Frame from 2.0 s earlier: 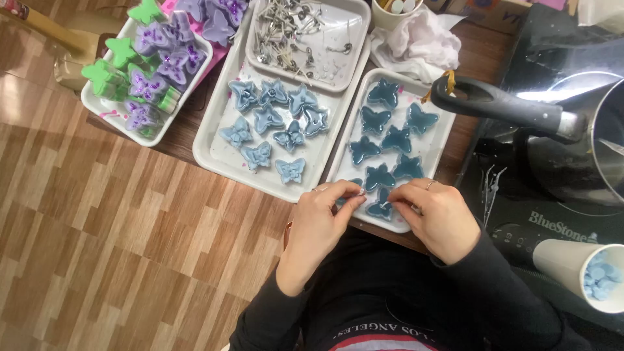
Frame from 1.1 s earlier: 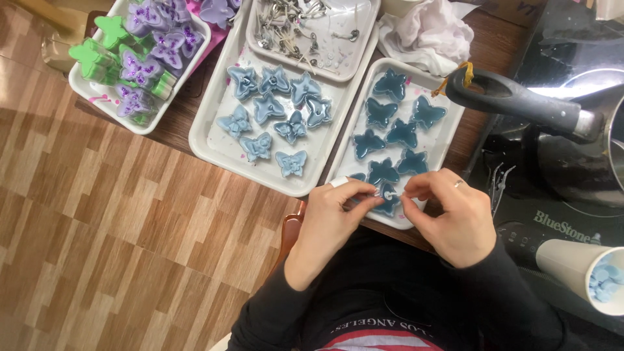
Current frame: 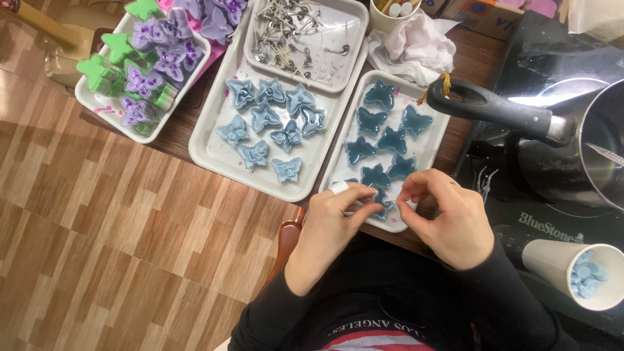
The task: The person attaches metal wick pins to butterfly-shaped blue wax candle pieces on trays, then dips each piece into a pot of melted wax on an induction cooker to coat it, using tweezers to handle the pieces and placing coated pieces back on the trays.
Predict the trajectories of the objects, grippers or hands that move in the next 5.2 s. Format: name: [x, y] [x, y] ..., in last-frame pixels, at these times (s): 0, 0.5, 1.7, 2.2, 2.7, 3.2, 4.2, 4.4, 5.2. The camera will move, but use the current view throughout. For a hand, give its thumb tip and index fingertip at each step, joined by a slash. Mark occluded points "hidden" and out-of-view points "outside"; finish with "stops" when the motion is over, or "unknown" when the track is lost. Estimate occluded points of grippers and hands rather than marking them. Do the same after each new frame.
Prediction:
short white wick with round metal base: [389, 204] [379, 207] [375, 209] [376, 209] [376, 209] [377, 215] stops
short white wick with round metal base: [376, 196] [360, 185] [349, 182] [348, 180] [347, 180] [358, 189] [354, 201] [354, 196] [345, 196]
left hand: [380, 207]/[374, 190] [359, 191]/[360, 182] [349, 186]/[349, 179] [348, 186]/[347, 179] [347, 186]/[346, 179] [355, 197]/[356, 190] [355, 207]/[353, 195] [350, 204]/[352, 192] [327, 187]/[325, 181]
right hand: [401, 205]/[408, 186] [388, 210]/[385, 194] [381, 209]/[376, 194] [381, 210]/[377, 195] [382, 210]/[376, 195] [372, 202]/[364, 189] [362, 203]/[362, 194] [362, 202]/[363, 193] [352, 199]/[357, 196]

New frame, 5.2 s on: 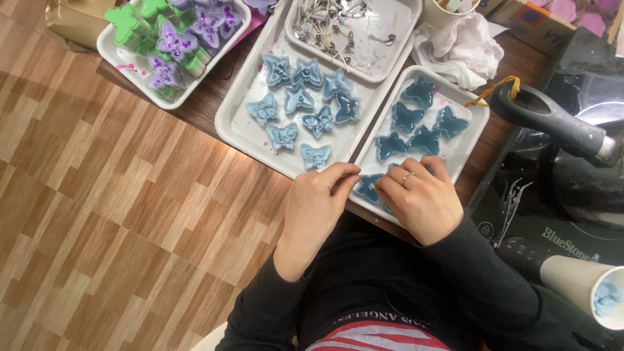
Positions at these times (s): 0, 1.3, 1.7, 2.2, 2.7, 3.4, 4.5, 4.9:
left hand: [358, 174]/[355, 169] [354, 174]/[351, 167] [355, 173]/[352, 166] [374, 162]/[372, 155] [411, 172]/[414, 163] [403, 166]/[405, 153] [318, 85]/[303, 58] [316, 70]/[299, 48]
right hand: [379, 190]/[384, 187] [375, 188]/[381, 186] [379, 190]/[383, 183] [399, 183]/[401, 169] [432, 182]/[439, 167] [436, 179]/[440, 164] [346, 35]/[346, 29] [341, 29]/[343, 24]

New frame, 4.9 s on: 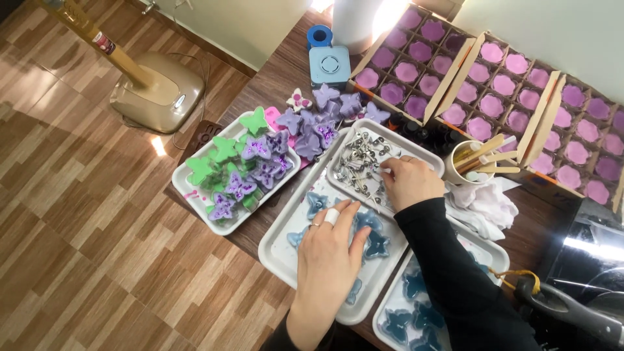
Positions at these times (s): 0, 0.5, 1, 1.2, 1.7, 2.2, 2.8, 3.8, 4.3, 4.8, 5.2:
short white wick with round metal base: hidden hidden hidden hidden [385, 172] [359, 196] [397, 216] [441, 280] [424, 286] stops
left hand: [366, 229]/[354, 206] [364, 230]/[352, 207] [360, 235]/[346, 210] [358, 235]/[344, 209] [365, 223]/[354, 200] [359, 210]/[352, 185] [371, 210]/[366, 202] [420, 275]/[417, 250] [414, 285]/[410, 260] [413, 288]/[406, 262] [412, 286]/[405, 261]
right hand: [383, 174]/[384, 169] [382, 168]/[385, 168] [384, 166]/[388, 168] [387, 166]/[388, 165] [386, 171]/[388, 171] [374, 203]/[366, 189] [406, 215]/[408, 212] [450, 282]/[452, 282] [433, 292]/[437, 290] [430, 289]/[433, 286] [430, 286]/[434, 285]

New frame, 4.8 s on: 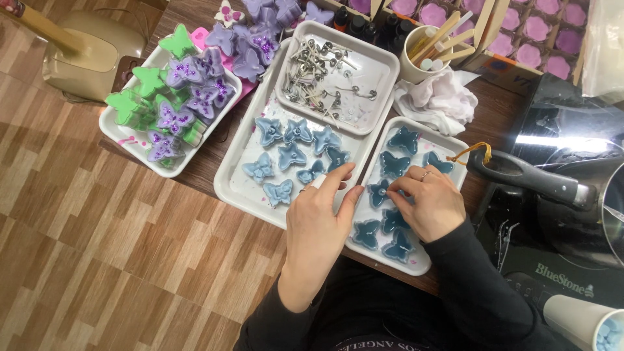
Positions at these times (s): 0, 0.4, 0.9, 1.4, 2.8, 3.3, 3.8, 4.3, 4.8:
left hand: [360, 188]/[351, 166] [358, 186]/[349, 164] [358, 185]/[349, 163] [356, 186]/[345, 162] [353, 186]/[342, 163] stops
right hand: [389, 194]/[393, 191] [390, 192]/[395, 190] [391, 192]/[395, 190] [391, 192]/[396, 190] [391, 189]/[395, 185] [409, 189]/[404, 183] [409, 188]/[399, 184] [404, 189]/[397, 187] [397, 189]/[398, 185]

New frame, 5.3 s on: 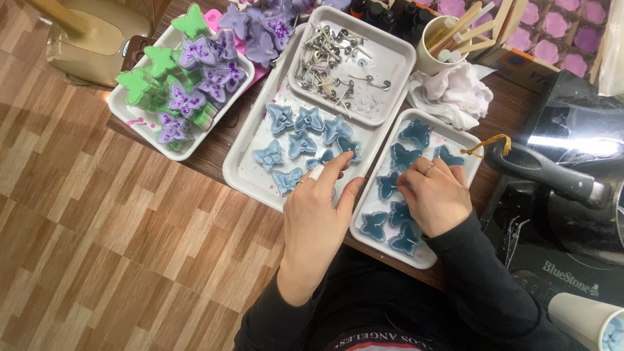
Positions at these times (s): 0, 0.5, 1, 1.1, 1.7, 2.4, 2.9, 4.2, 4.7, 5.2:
short white wick with round metal base: hidden hidden hidden hidden hidden hidden hidden hidden [346, 68] [316, 100]
left hand: [359, 178]/[348, 154] [358, 178]/[347, 154] [359, 180]/[348, 156] [357, 180]/[348, 156] [358, 180]/[347, 156] [357, 181]/[346, 154] [351, 180]/[341, 154] [332, 119]/[323, 89] [332, 116]/[319, 86] [323, 114]/[305, 74]
right hand: [400, 188]/[402, 185] [399, 188]/[402, 183] [395, 188]/[400, 185] [393, 189]/[398, 185] [399, 185]/[404, 183] [398, 187]/[403, 185] [400, 187]/[399, 180] [348, 78]/[349, 61] [349, 70]/[348, 66] [332, 108]/[322, 93]

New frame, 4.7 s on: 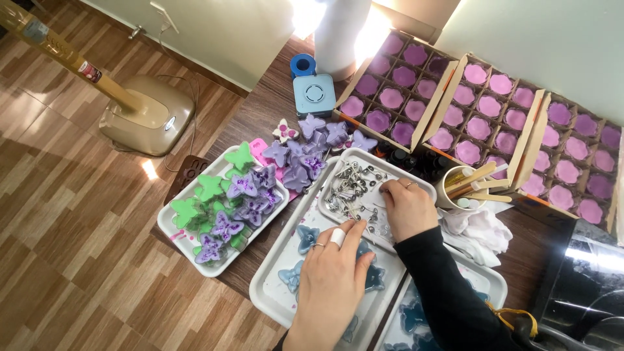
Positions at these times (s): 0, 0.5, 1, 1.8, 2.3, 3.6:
short white wick with round metal base: [381, 190] [360, 254] [429, 348] outside [467, 339] [454, 306]
left hand: [371, 255]/[359, 222] [366, 268]/[353, 231] outside/[429, 335] outside outside/[429, 327] [415, 336]/[408, 309]
right hand: [384, 193]/[384, 189] [375, 262]/[367, 248] outside/[434, 332] outside outside/[479, 340] [461, 310]/[466, 306]

